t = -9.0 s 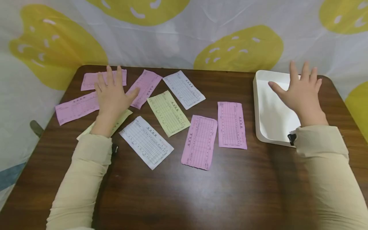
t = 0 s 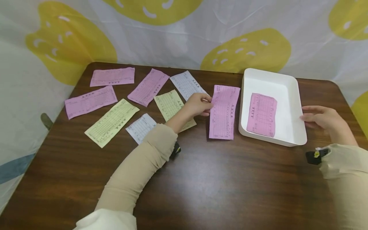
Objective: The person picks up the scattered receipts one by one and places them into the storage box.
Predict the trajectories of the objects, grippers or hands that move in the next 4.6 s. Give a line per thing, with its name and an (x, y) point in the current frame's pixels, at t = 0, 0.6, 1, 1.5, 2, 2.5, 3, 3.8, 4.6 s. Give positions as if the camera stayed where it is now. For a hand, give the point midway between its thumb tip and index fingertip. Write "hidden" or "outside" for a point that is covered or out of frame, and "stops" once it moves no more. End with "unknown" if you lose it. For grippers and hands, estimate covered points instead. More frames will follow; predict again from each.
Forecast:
white storage box: (272, 107) (255, 105) (249, 104) (244, 104) stops
pink receipt: (224, 112) (211, 91) (214, 92) (230, 101) (243, 106) (243, 115) stops
yellow receipt: (172, 108) (172, 108) (172, 108) (172, 108) (172, 108) (172, 108) (172, 108) (172, 108) (179, 111)
left hand: (214, 105) (198, 91) (201, 93) (216, 99) (230, 100) (220, 98) (184, 90) (159, 96) (161, 99)
right hand: (292, 113) (277, 110) (271, 108) (266, 106) stops

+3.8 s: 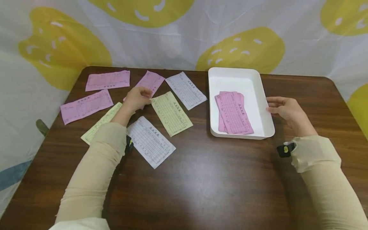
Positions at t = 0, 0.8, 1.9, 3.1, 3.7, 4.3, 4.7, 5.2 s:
yellow receipt: (171, 114) (172, 113) (177, 88) (237, 105) (239, 107) (236, 114) stops
left hand: (155, 98) (157, 100) (158, 83) (215, 99) (221, 95) (213, 90) (196, 91) (188, 97)

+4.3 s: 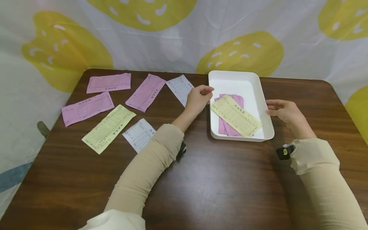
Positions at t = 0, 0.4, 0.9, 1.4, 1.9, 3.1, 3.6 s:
white storage box: (240, 105) (240, 106) (240, 106) (240, 106) (240, 106) (235, 106) (223, 105)
white receipt: (182, 89) (182, 89) (188, 93) (187, 97) (180, 101) (174, 100) (169, 95)
left hand: (213, 93) (196, 94) (189, 99) (186, 102) (174, 103) (168, 102) (163, 97)
right hand: (262, 107) (262, 108) (262, 107) (262, 107) (262, 107) (258, 107) (248, 106)

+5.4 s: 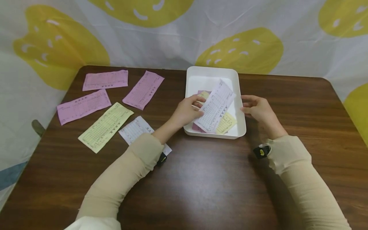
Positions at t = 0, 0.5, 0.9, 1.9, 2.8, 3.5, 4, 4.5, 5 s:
white receipt: (214, 106) (213, 114) stops
white receipt: (136, 132) (136, 132) (136, 132) (145, 143) (152, 147) (156, 124) (155, 106) (170, 95) (196, 97)
left hand: (205, 108) (195, 105) (171, 107) (145, 117) (148, 121) (140, 108) (133, 99) (146, 98) (171, 97)

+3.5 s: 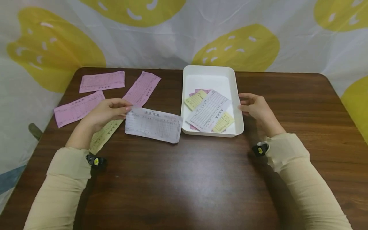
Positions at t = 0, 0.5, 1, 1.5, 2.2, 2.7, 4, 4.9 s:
white receipt: (154, 125) (152, 106) (167, 95) (193, 96) (206, 104) (211, 107) (209, 112) (209, 112)
left hand: (137, 108) (130, 100) (143, 98) (168, 97) (189, 99) (195, 102) (168, 96) (128, 95)

